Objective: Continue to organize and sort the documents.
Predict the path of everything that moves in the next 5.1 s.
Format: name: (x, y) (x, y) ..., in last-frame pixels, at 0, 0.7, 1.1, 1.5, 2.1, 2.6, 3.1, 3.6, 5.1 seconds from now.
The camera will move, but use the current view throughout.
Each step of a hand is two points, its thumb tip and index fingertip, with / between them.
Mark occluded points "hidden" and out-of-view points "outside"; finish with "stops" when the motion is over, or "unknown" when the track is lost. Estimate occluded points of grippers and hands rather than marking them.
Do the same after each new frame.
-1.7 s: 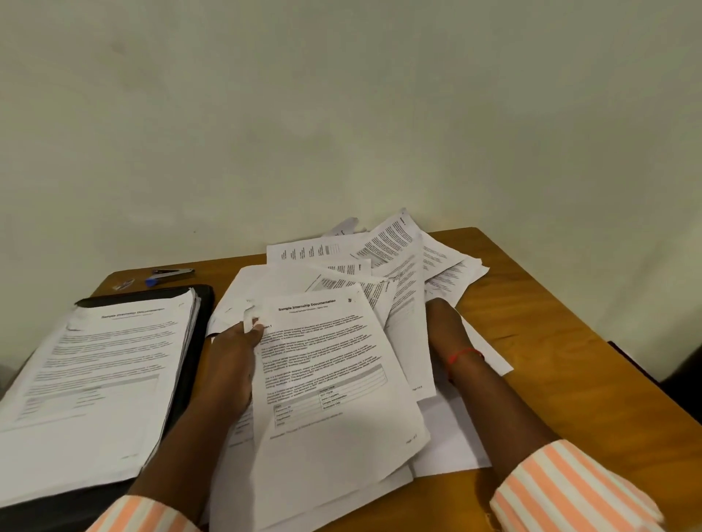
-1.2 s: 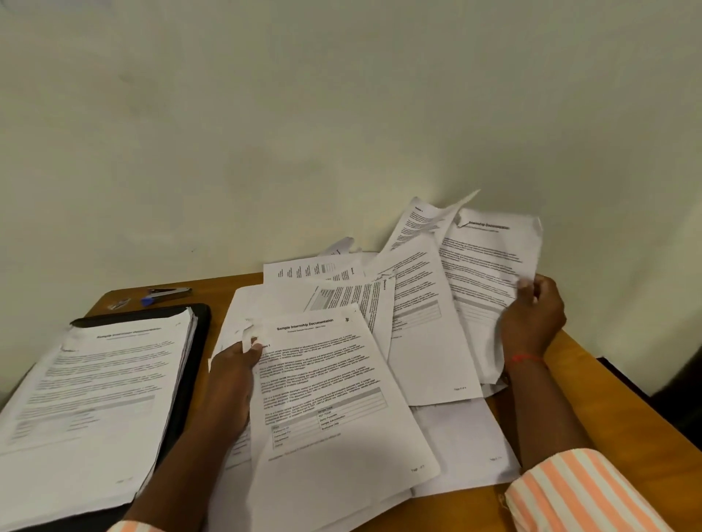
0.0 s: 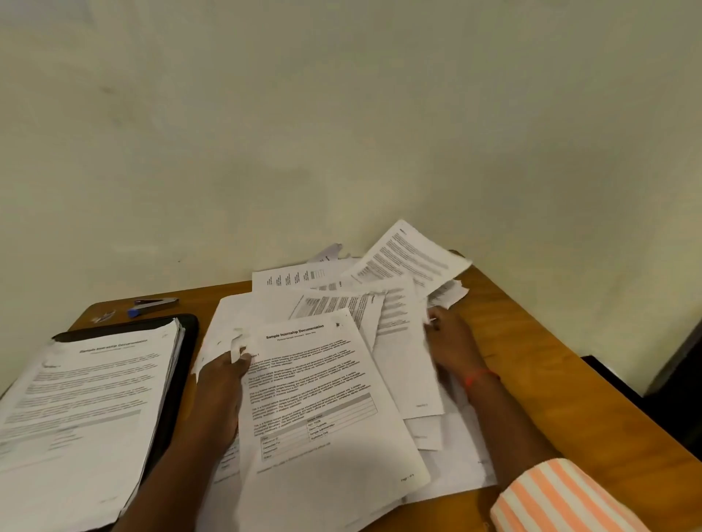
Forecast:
stack of documents with title page: (320, 422) (322, 420) (322, 426) (319, 420) (325, 437) (287, 474) (314, 495) (227, 347) (290, 358)
bunch of loose printed sheets: hidden (431, 396) (432, 396) (472, 352) (399, 297) (325, 339) (322, 354) (338, 364) (375, 406)
left hand: (250, 355)/(258, 354) (249, 357)/(261, 352) (250, 356)/(261, 352) (249, 356)/(259, 353) (253, 354)/(263, 351) (232, 334)/(248, 337) (239, 343)/(252, 356) (198, 335)/(205, 333) (219, 322)/(219, 311)
right hand: (422, 327)/(419, 330) (407, 302)/(417, 290) (405, 369)/(396, 354) (494, 327)/(493, 305) (481, 288)/(490, 266) (387, 324)/(397, 300) (387, 327)/(394, 307) (404, 328)/(409, 306) (409, 325)/(409, 321)

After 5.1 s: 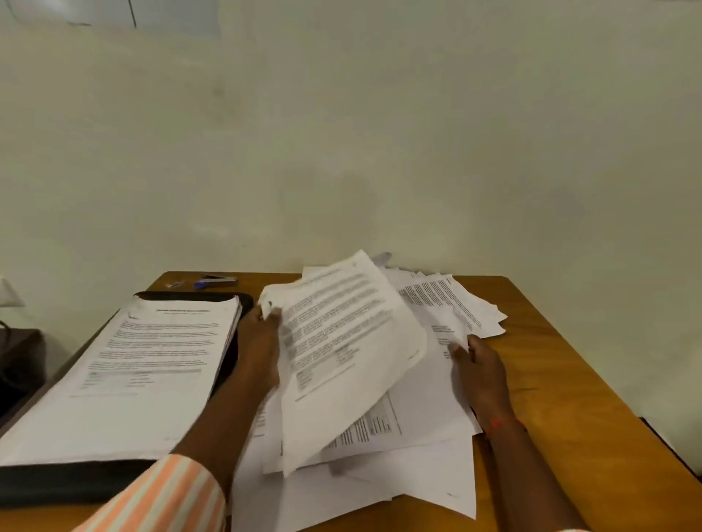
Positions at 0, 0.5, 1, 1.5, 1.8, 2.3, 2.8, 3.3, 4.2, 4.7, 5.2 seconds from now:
stack of documents with title page: (335, 351) (353, 403) (352, 406) (353, 406) (351, 406) (301, 413) (308, 413) (253, 321) (345, 370) (363, 395) (337, 406)
bunch of loose printed sheets: (411, 411) (446, 401) (446, 401) (446, 401) (446, 401) (446, 401) (446, 401) (446, 401) (446, 401) (446, 401) (427, 405)
printed sheet with creased corner: hidden hidden (513, 303) (510, 301) (544, 229) (390, 377) (400, 384) (399, 380) (434, 402) hidden hidden
left hand: (279, 306)/(279, 296) (304, 330)/(309, 326) (303, 329)/(306, 326) (303, 331)/(306, 328) (303, 331)/(305, 324) (303, 329)/(309, 322) (310, 332)/(305, 317) (193, 303)/(171, 299) (286, 325)/(278, 312) (314, 332)/(299, 319) (293, 328)/(286, 315)

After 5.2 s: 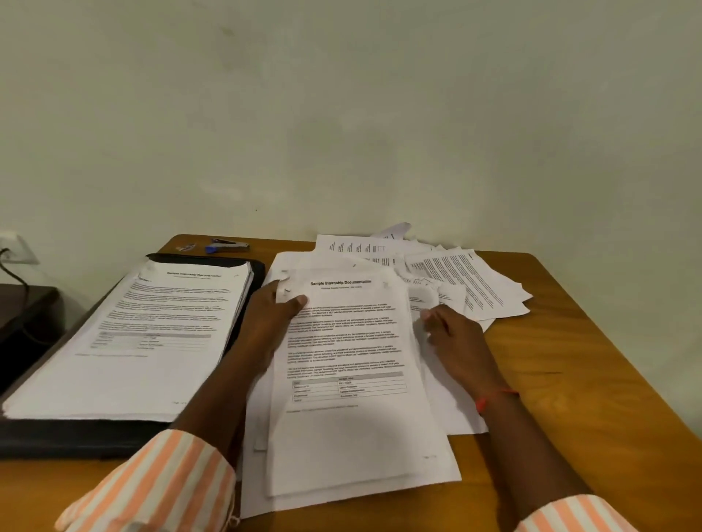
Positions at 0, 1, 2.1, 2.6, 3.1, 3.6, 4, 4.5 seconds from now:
stack of documents with title page: (349, 378) (343, 377) (353, 354) (374, 307) (377, 262) (370, 276) (336, 324) (330, 313)
bunch of loose printed sheets: (444, 384) (403, 263) hidden hidden hidden hidden hidden hidden
printed sheet with table: hidden hidden hidden hidden hidden (374, 404) (411, 353) (418, 339)
left hand: (305, 297)/(299, 283) (298, 304)/(296, 288) (287, 287)/(285, 271) (317, 278)/(319, 266) (328, 280)/(316, 267) (323, 281)/(319, 267) (294, 305)/(296, 297) (289, 301)/(291, 287)
right hand: (424, 316)/(421, 326) (466, 309)/(474, 295) (451, 301)/(432, 310) (419, 301)/(422, 282) (411, 300)/(423, 275) (401, 317)/(402, 293) (419, 326)/(441, 333) (426, 327)/(436, 339)

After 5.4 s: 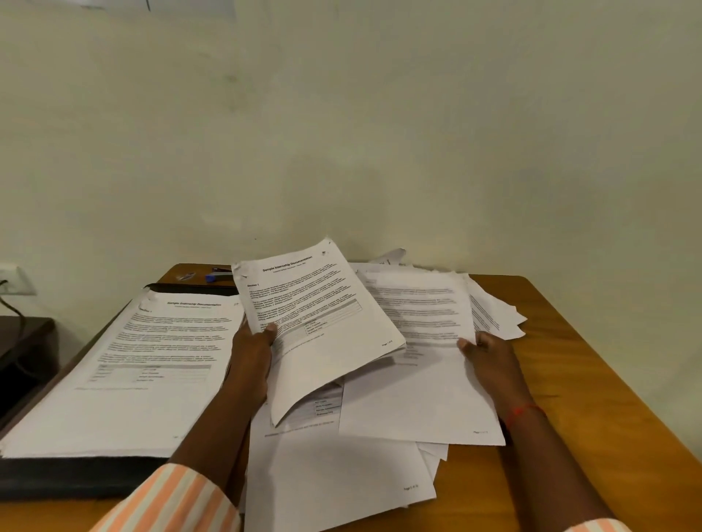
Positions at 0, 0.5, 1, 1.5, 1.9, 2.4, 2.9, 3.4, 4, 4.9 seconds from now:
stack of documents with title page: (313, 324) (319, 324) (368, 356) (362, 359) (359, 361) (316, 341) (256, 282) (369, 354) (361, 305) (358, 289)
printed sheet with table: (419, 356) (408, 396) (400, 459) (400, 459) (400, 459) (400, 459) (400, 459) hidden hidden hidden
printed section sheet: hidden (440, 315) (447, 323) (492, 284) (494, 282) (400, 337) (399, 344) (440, 379) hidden hidden
left hand: (274, 325)/(266, 310) (277, 324)/(270, 309) (323, 332)/(327, 320) (318, 335)/(321, 324) (317, 335)/(316, 325) (298, 324)/(298, 311) (231, 312)/(218, 300) (321, 329)/(319, 319) (309, 310)/(283, 283) (323, 326)/(315, 312)
right hand: (460, 339)/(456, 336) (449, 345)/(444, 363) (440, 348)/(456, 336) (537, 330)/(530, 331) (531, 325)/(529, 320) (452, 331)/(449, 323) (450, 335)/(449, 326) (429, 332)/(424, 328) (413, 331)/(422, 310) (403, 343)/(406, 324)

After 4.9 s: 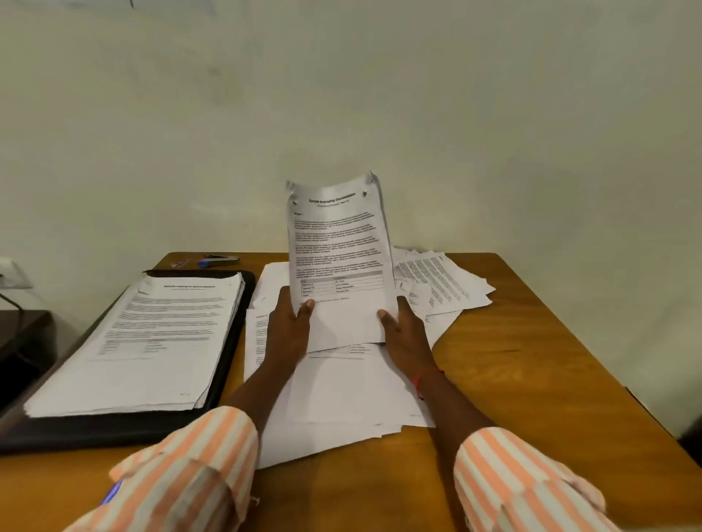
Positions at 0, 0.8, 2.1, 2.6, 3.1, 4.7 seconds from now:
stack of documents with title page: (340, 263) (342, 298) (364, 310) (373, 304) (380, 295) (311, 263)
left hand: (310, 298)/(302, 286) (312, 307)/(305, 293) (312, 304)/(309, 311) (319, 307)/(291, 319) (312, 299)/(288, 316) (277, 285)/(268, 270)
right hand: (381, 309)/(384, 294) (382, 314)/(377, 315) (406, 291)/(400, 283) (409, 312)/(416, 292) (413, 311)/(422, 288) (388, 307)/(402, 321)

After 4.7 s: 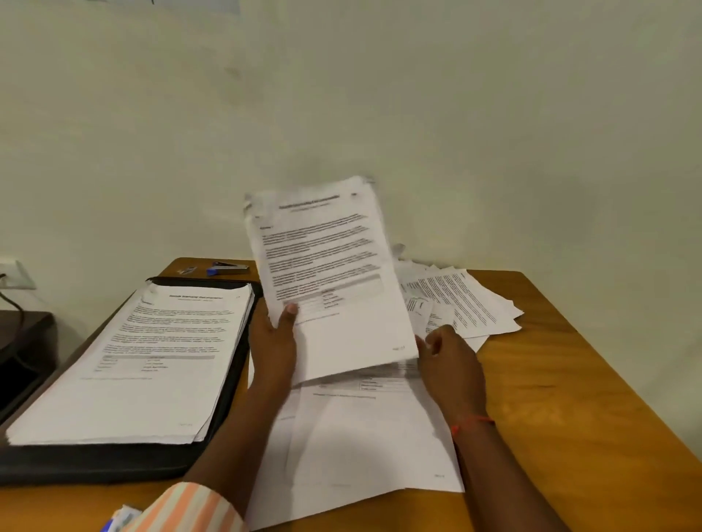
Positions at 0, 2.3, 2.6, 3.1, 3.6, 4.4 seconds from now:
stack of documents with title page: (329, 280) (266, 260) (356, 312) (399, 334) (401, 335) (409, 323)
printed section sheet: (373, 417) (354, 385) (354, 423) (342, 407) (326, 383) (291, 293)
left hand: (293, 303)/(283, 285) (272, 311)/(272, 308) (310, 315)/(309, 307) (309, 324)/(301, 323) (312, 329)/(303, 330) (234, 310)/(230, 307)
right hand: (413, 332)/(427, 347) (356, 398)/(364, 350) (381, 369)/(372, 350) (438, 342)/(439, 323) (439, 340)/(442, 320) (447, 334)/(452, 315)

